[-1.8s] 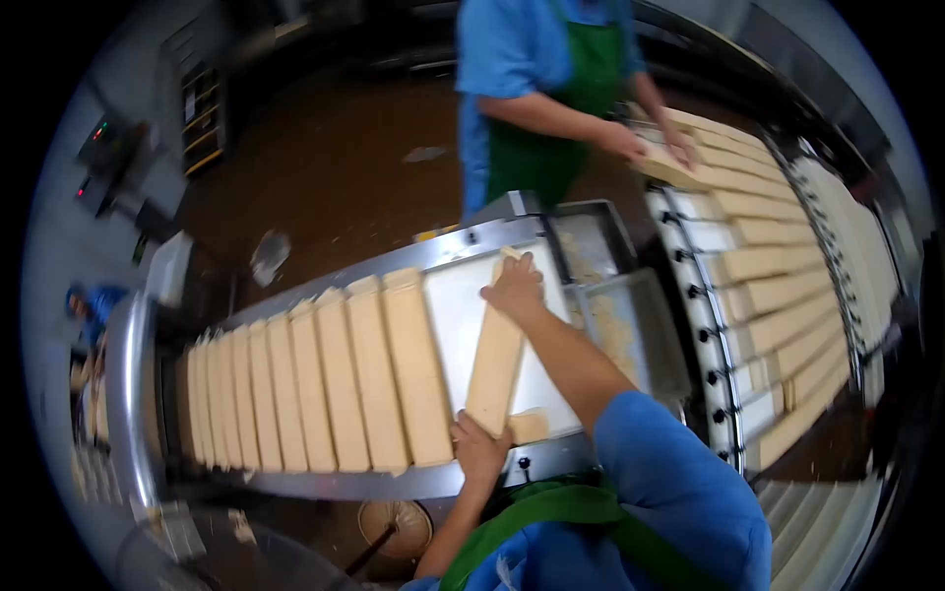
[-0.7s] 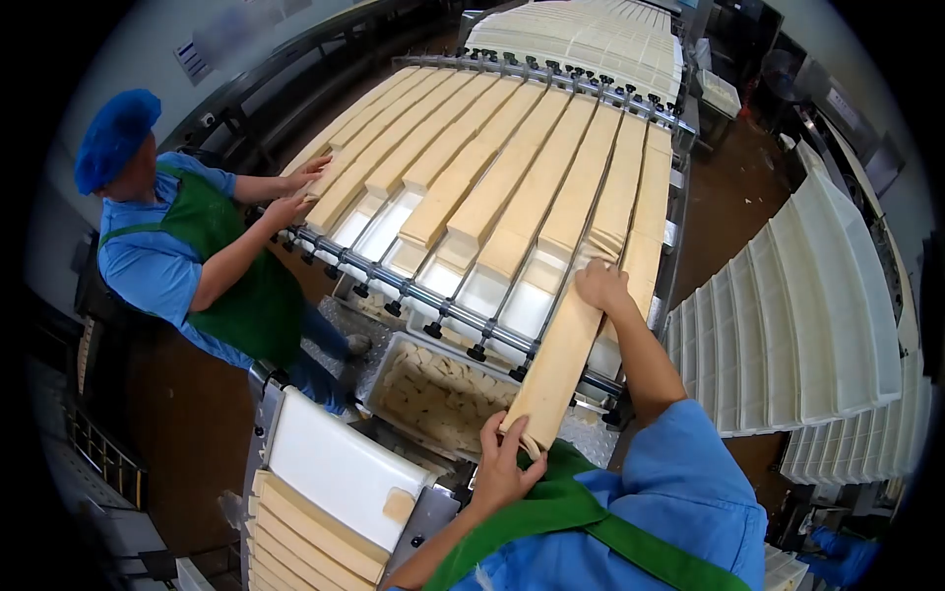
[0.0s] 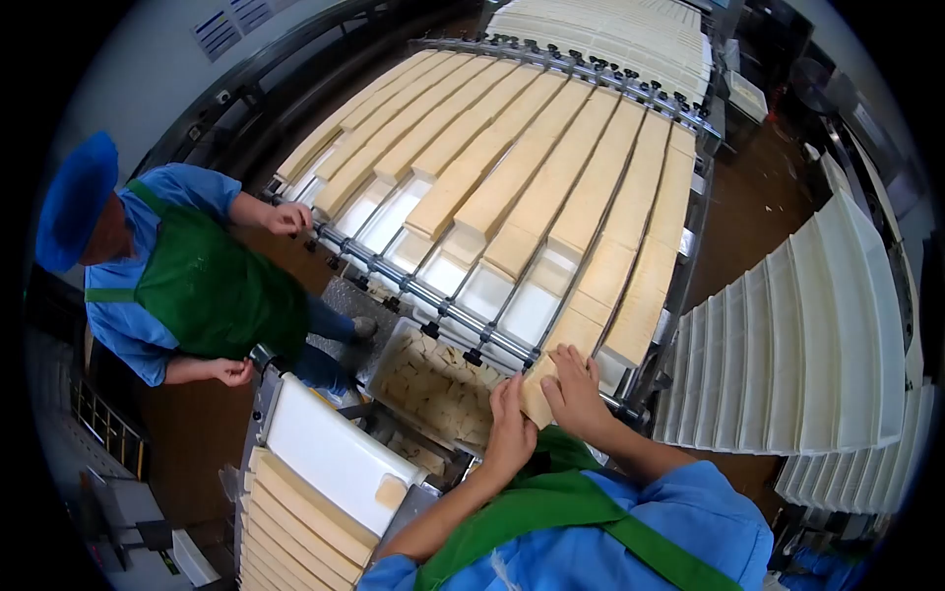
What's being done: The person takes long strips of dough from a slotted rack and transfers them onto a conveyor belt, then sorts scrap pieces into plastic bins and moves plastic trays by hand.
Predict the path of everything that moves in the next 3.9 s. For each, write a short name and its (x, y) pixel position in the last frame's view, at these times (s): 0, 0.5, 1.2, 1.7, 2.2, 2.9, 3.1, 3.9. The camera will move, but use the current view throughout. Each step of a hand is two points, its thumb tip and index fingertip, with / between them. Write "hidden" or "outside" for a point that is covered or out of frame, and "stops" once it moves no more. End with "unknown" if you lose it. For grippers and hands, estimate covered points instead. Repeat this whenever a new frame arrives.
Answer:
small square dough scrap: (390, 491) (390, 491) (390, 491) (390, 491) (390, 491) (375, 484) (403, 438) hidden
short dough block: (539, 393) (524, 315) (530, 301) hidden hidden hidden hidden hidden
left hand: (528, 417)/(518, 375) (509, 341)/(495, 304) (525, 326)/(508, 299) (531, 295)/(515, 270) (362, 447)/(343, 444) (371, 489)/(360, 477) (390, 442)/(375, 432) (323, 454)/(308, 436)
right hand: (544, 383)/(555, 354) (521, 283)/(536, 283) (529, 284)/(542, 281) (541, 271)/(550, 238) (502, 360)/(494, 323) (432, 430)/(423, 413) (422, 431)/(414, 415) (444, 401)/(444, 392)

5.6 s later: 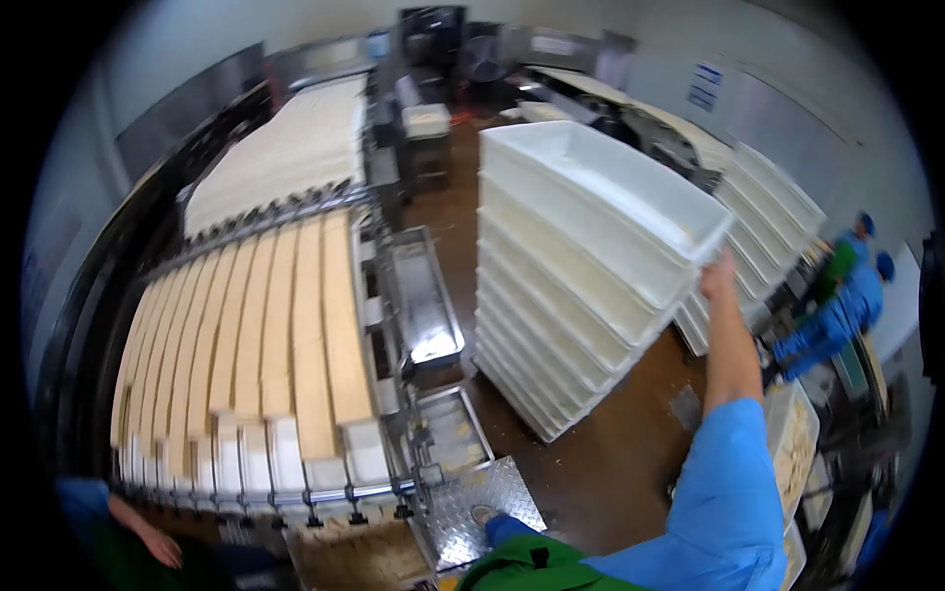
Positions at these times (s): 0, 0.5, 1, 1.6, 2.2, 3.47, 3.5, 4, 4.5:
white plastic bin: hidden (609, 192) (634, 296) (565, 474) (416, 476) (361, 470) (363, 471) (364, 480) (363, 484)

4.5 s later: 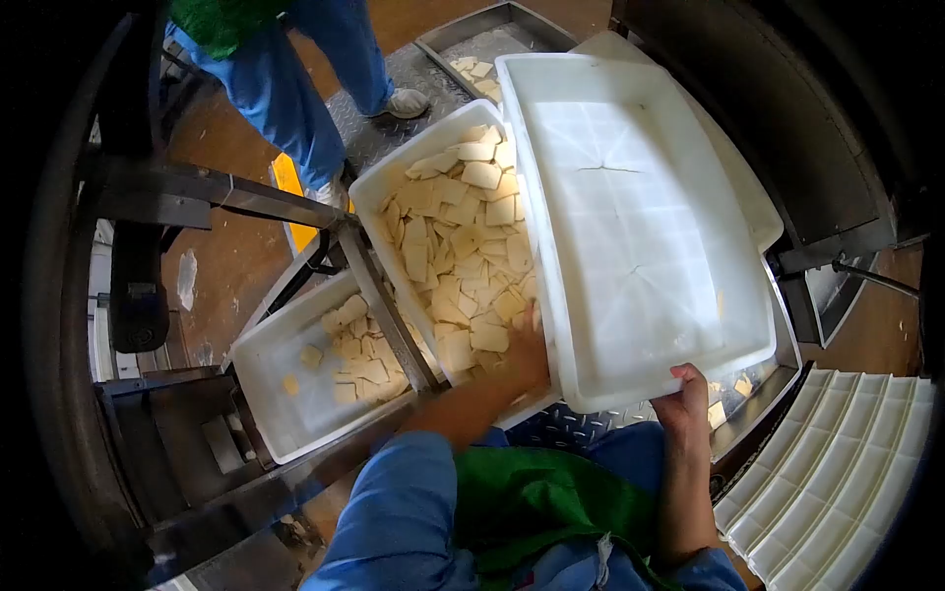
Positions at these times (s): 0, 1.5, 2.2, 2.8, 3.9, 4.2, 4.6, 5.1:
white plastic bin: (635, 233) (483, 264) (490, 269) (497, 242) stops
flat dough scraps: hidden (701, 440) (679, 423) (704, 386) hidden hidden hidden hidden
left hand: (560, 346)/(554, 313) (419, 353)/(403, 322) (423, 336)/(364, 320) (420, 431)/(370, 397) (442, 495)/(424, 442) (413, 483)/(399, 419) (386, 471)/(382, 392) (222, 587)/(249, 503)
right hand: (674, 372)/(662, 346) (558, 398)/(548, 401) (669, 417)/(693, 437) (692, 384)/(694, 380) (599, 531)/(599, 496) (566, 560)/(568, 520) outside/(526, 556) outside

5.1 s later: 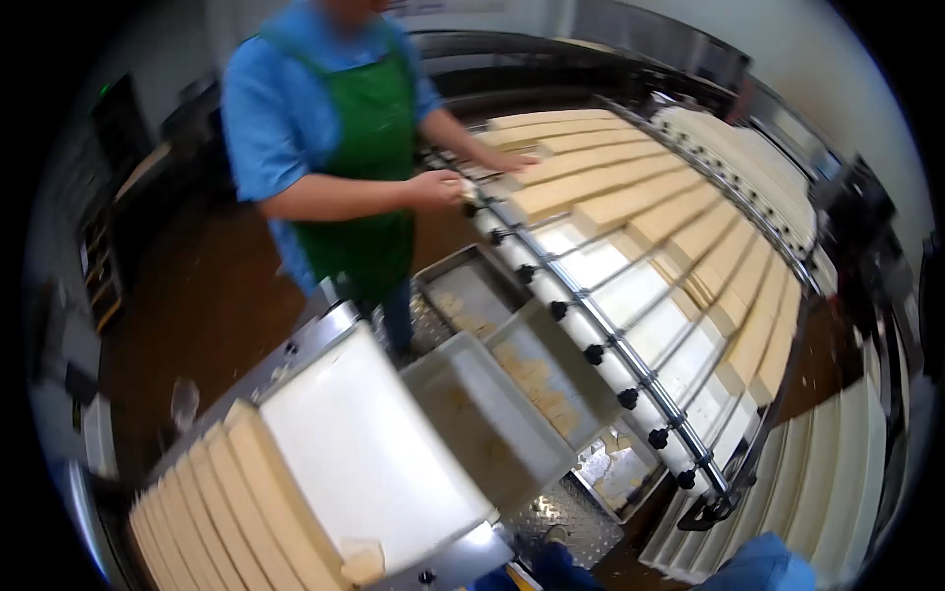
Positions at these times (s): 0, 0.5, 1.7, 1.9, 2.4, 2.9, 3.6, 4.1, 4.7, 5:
long pale dough strip: hidden (270, 517) (270, 517) (270, 517) (275, 503) (291, 495) (469, 440) (593, 310) (614, 294) (632, 282)
left hand: (488, 522)/(477, 512) outside outside outside (336, 580)/(293, 579) (346, 571)/(295, 568) (422, 534)/(373, 505) (586, 359)/(572, 301) (609, 330)/(605, 292) (598, 321)/(600, 284)
right hand: (530, 560)/(532, 550) outside/(563, 586) (546, 545)/(529, 528) (500, 573)/(484, 558) (293, 533)/(284, 514) (227, 455)/(228, 418) (506, 383)/(556, 353) (656, 257)/(659, 267) (671, 252)/(679, 252) (623, 283)/(640, 256)

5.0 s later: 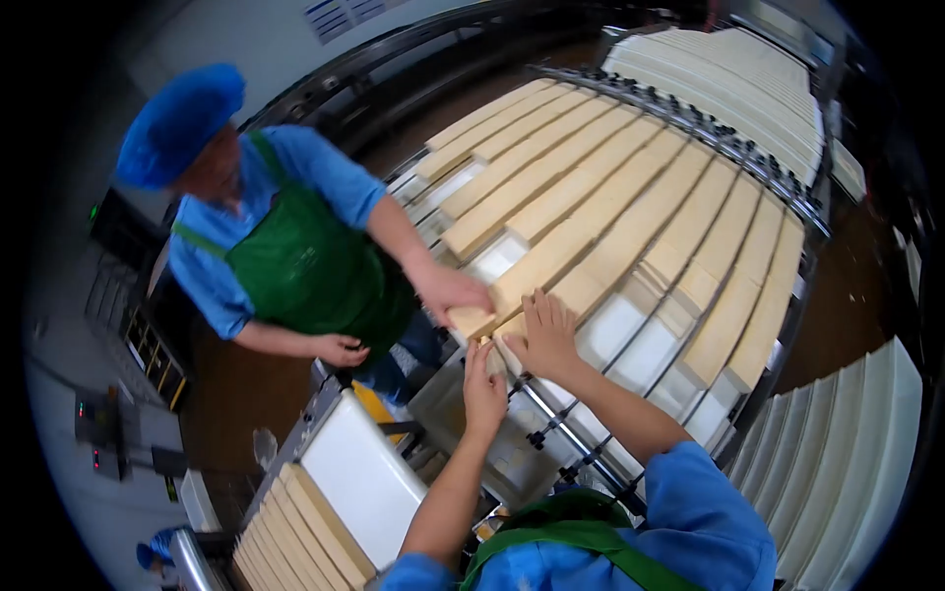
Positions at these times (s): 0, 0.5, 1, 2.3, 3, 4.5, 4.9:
long pale dough strip: (558, 303) (588, 279) (588, 279) (588, 279) (588, 279) hidden hidden
long pale dough strip: (325, 523) (325, 523) (350, 506) (487, 443) (575, 353) hidden hidden
long pale dough strip: hidden hidden (312, 533) (312, 533) (312, 533) (327, 528) (326, 518)
left hand: (493, 377)/(488, 344) (397, 507)/(373, 492) (377, 565)/(350, 571) (433, 522)/(396, 499) (534, 436)/(503, 397) (361, 580)/(342, 588) (363, 563)/(340, 570)
right hand: (520, 329)/(539, 294) (522, 349)/(538, 315) (351, 476)/(343, 449) (489, 408)/(531, 382) (630, 289)/(646, 285) (394, 526)/(388, 529) (326, 529)/(321, 524)

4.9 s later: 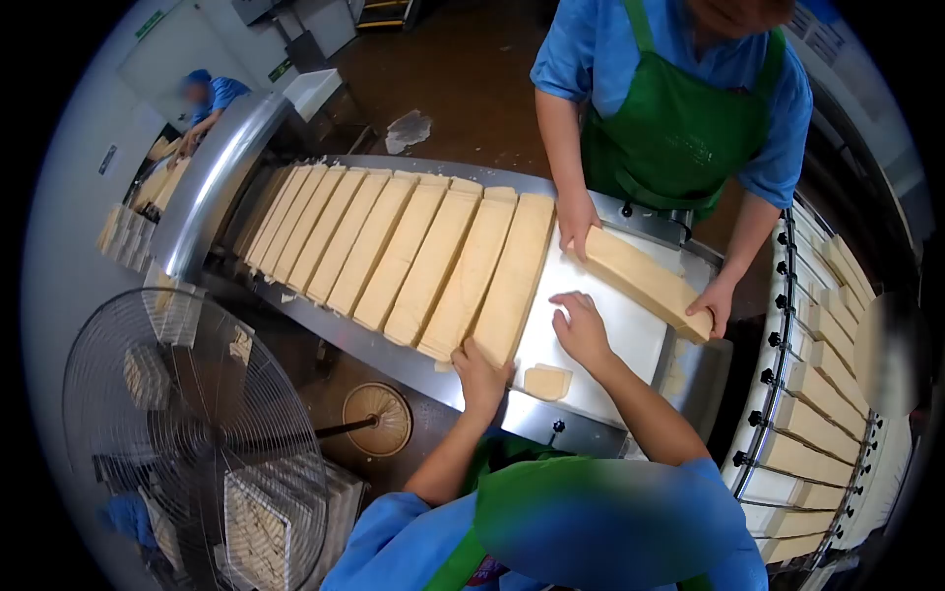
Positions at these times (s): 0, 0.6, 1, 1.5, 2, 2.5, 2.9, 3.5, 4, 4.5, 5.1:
long pale dough strip: (514, 281) (525, 287) (624, 319) (759, 470) (778, 492) (790, 495) (807, 499) hidden hidden hidden hidden
long pale dough strip: (433, 263) (433, 263) (433, 263) (433, 263) (433, 263) (433, 263) (433, 263) (433, 263) (496, 278) (508, 277) (555, 300)
thin dough end slice: hidden hidden hidden hidden hidden (760, 499) (753, 443) hidden hidden hidden hidden
left hand: (508, 364)/(470, 340) (518, 368)/(477, 332) (573, 379)/(554, 335) (718, 471)/(753, 440) (746, 497)/(767, 483) (760, 491)/(780, 488) (741, 450)/(761, 429) (560, 395)/(560, 388) (481, 359)/(444, 338) (502, 351)/(458, 327) (520, 360)/(490, 323)
right hand: (557, 312)/(555, 300) (530, 224)/(554, 207) (653, 285)/(687, 287) (789, 474)/(787, 489) (803, 484)/(796, 489) (801, 482)/(809, 490) (780, 471)/(794, 465) (705, 420)/(701, 413) (595, 406)/(593, 397) (503, 264)/(518, 234) (578, 245)/(615, 237)

